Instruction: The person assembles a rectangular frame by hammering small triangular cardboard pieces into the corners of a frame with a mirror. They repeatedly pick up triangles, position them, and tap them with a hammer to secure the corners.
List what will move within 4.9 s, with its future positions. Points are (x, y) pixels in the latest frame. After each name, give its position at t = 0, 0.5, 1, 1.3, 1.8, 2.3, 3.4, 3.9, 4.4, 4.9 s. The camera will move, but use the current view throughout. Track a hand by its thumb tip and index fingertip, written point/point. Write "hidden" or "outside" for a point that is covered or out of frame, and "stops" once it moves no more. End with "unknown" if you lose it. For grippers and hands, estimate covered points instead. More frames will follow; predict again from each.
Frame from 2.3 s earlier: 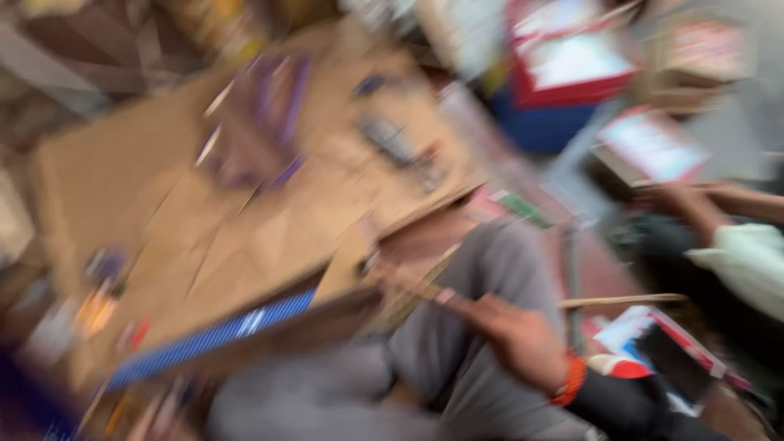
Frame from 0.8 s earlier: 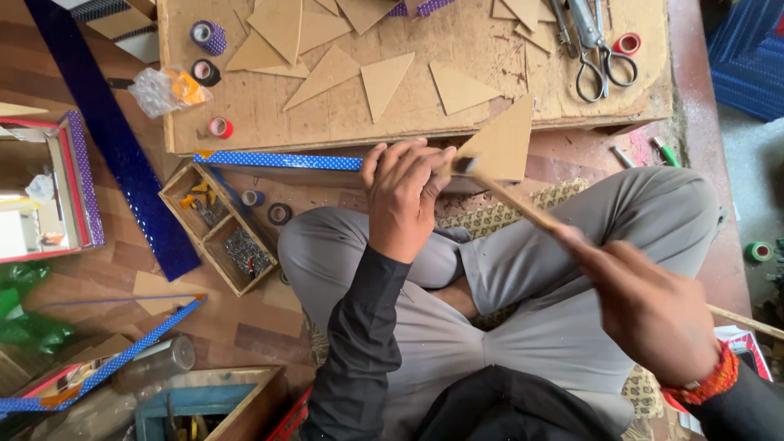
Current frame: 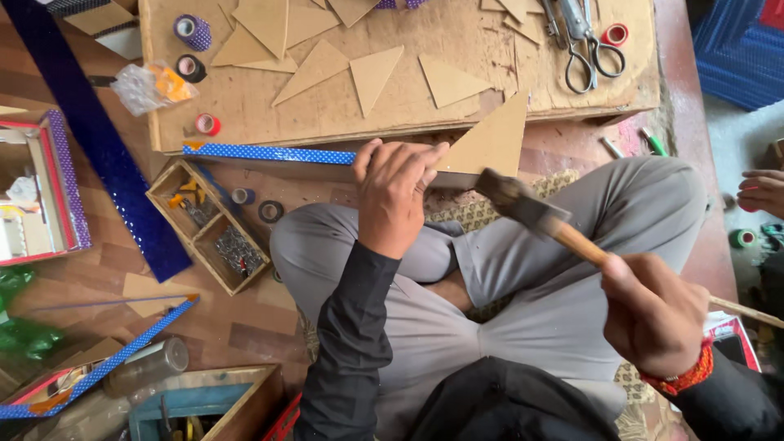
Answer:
wooden-handled hammer: (561, 230) (556, 174) (566, 174) (564, 174) (587, 165) (605, 151) (592, 151) (625, 157) (588, 145) (559, 239)
blue-edged mirror frame with purple-trimmed shelf: (337, 162) (375, 154) (375, 154) (375, 154) (375, 154) (403, 155) (384, 156) (377, 158) (373, 157) (366, 174)
cardboard triangle: (495, 143) (491, 153) (491, 153) (491, 153) (491, 153) (492, 167) (488, 144) (485, 143) (492, 132) (477, 144)
left hand: (427, 170)/(441, 145) (209, 207)/(200, 205) (243, 231)/(238, 232) (232, 249)/(227, 242) (403, 151)/(404, 137) (506, 126)/(502, 118) (514, 138)/(478, 126) (512, 146)/(479, 136) (520, 141)/(479, 132) (504, 163)/(473, 147)
right hand: (605, 267)/(582, 231) (604, 250)/(598, 202) (608, 251)/(603, 201) (604, 250)/(598, 201) (612, 245)/(613, 195) (644, 239)/(644, 188) (636, 237)/(637, 185) (652, 231)/(668, 186) (619, 239)/(617, 188) (597, 297)/(592, 266)

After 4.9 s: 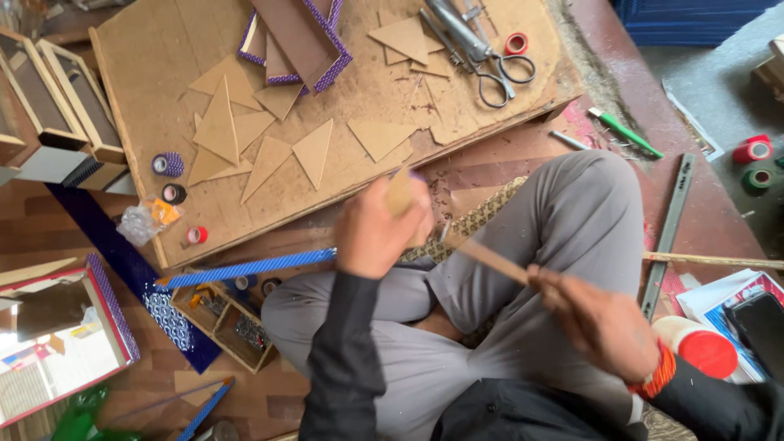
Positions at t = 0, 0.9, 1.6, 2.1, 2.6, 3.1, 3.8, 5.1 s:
wooden-handled hammer: (492, 260) (509, 389) stops
blue-edged mirror frame with purple-trimmed shelf: (288, 261) (360, 225) (239, 252) (256, 220) (256, 220) (256, 220) (256, 220) (260, 214)
cardboard triangle: (399, 192) (181, 290) hidden hidden hidden hidden hidden hidden
cardboard triangle: (404, 38) (404, 38) (404, 38) (404, 38) (399, 36) (402, 124) (382, 184) (382, 199)
left hand: (423, 204)/(396, 196) outside/(69, 329) (255, 313)/(247, 310) (247, 318)/(242, 314) (204, 321)/(197, 322) (254, 240)/(250, 236) (333, 219)/(331, 220) (368, 172)/(362, 172)
right hand: (555, 302)/(541, 273) (504, 196)/(482, 126) (327, 232)/(316, 210) (379, 117)/(367, 115) (413, 52)/(383, 5) (408, 111)/(400, 101) (379, 172)/(381, 153) (505, 402)/(475, 368)

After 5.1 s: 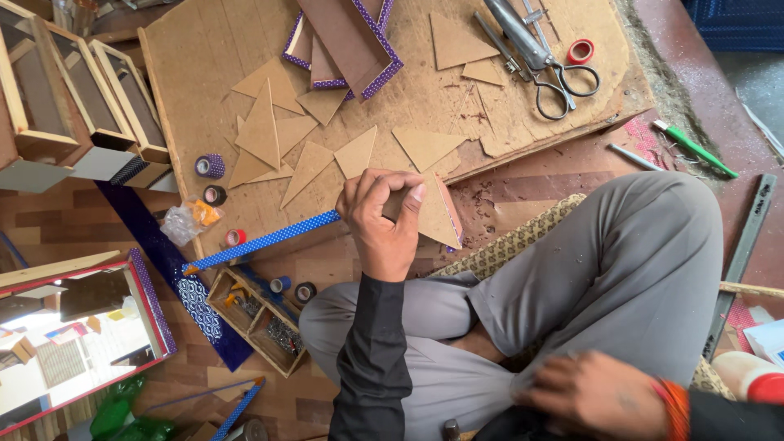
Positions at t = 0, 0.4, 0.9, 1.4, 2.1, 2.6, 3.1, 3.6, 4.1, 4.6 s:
wooden-handled hammer: (458, 434) (537, 317) (518, 190) (507, 186) (513, 194) (519, 188) (459, 123) (434, 128) (428, 134) (427, 135)
cardboard triangle: (436, 214) (437, 213) (436, 209) (435, 209) (435, 200) (434, 198) (427, 194) stops
left hand: (423, 186)/(417, 185) (423, 185)/(419, 183) (425, 181)/(417, 182) (415, 184)/(407, 175) (405, 183)/(409, 169) (403, 182)/(406, 170) (238, 282)/(225, 281) (290, 318)/(285, 313) (261, 307)/(255, 296) (351, 205)/(346, 199)
right hand: (552, 430)/(521, 391) (631, 373)/(605, 324) (614, 273)/(592, 221) (637, 285)/(610, 234) (647, 271)/(614, 234) (628, 256)/(598, 210) (484, 229)/(480, 205) (468, 226)/(472, 214) (468, 229)/(471, 217) (467, 233)/(471, 222)

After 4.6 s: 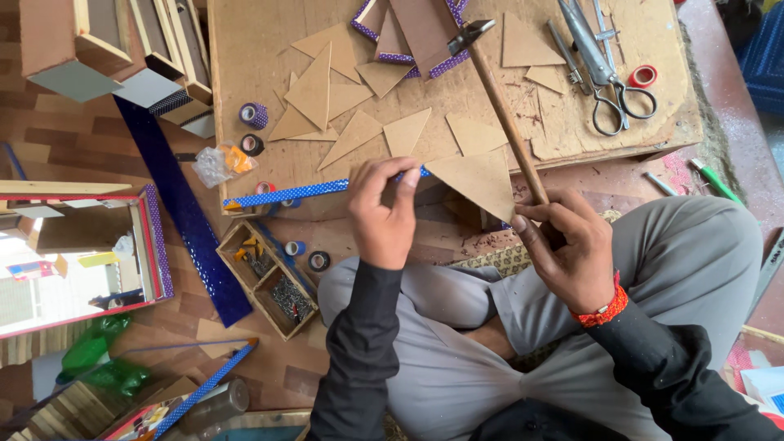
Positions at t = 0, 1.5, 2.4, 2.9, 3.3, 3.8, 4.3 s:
wooden-handled hammer: (505, 116) (552, 181) (519, 204) (579, 193) (585, 199) (582, 236) (570, 235)
blue-edged mirror frame with purple-trimmed shelf: (337, 192) (347, 191) (348, 187) (362, 187) (362, 187) (355, 184) (352, 189)
cardboard triangle: (480, 179) (482, 171) (482, 174) (480, 173) (480, 173) (494, 190) (487, 188)
left hand: (414, 170)/(410, 163) (469, 179)/(426, 149) (460, 175)/(423, 148) (298, 285)/(292, 275) (283, 277)/(274, 277) (499, 183)/(493, 178) (496, 206)/(490, 196)
right hand: (518, 220)/(524, 211) (619, 267)/(600, 228) (581, 289)/(571, 238) (619, 286)/(624, 239) (629, 301)/(636, 256) (640, 327)/(643, 274) (647, 325)/(637, 277)

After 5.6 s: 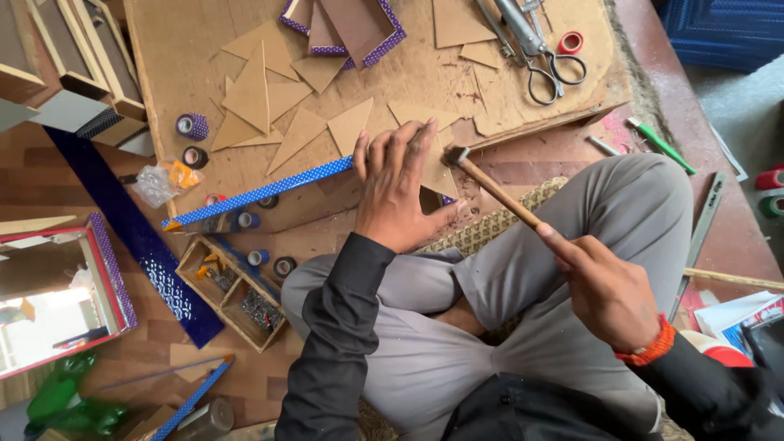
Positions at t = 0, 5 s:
wooden-handled hammer: (500, 194) (468, 115)
right hand: (570, 273)/(555, 239) outside

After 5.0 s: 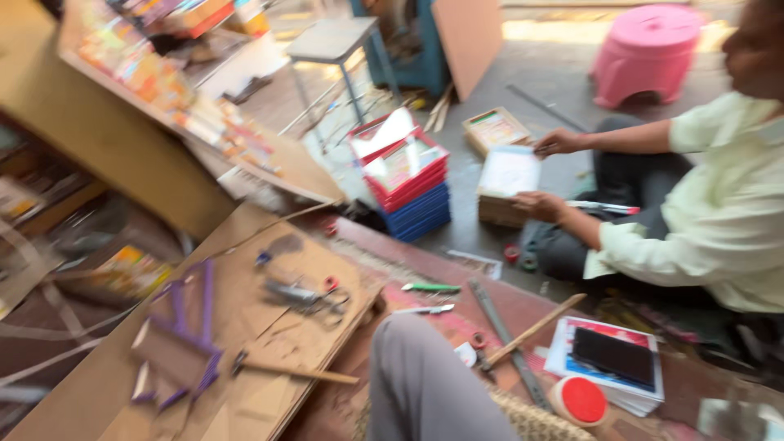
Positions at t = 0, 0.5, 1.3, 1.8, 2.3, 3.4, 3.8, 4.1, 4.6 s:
brown shelf tray with purple dotted trim: (175, 355) (175, 355) (175, 355) (160, 360) hidden outside outside (202, 431) (205, 426)
right hand: (478, 227)/(453, 210) (496, 295)/(482, 253) (292, 395)/(277, 372) (176, 384)/(153, 388) unknown

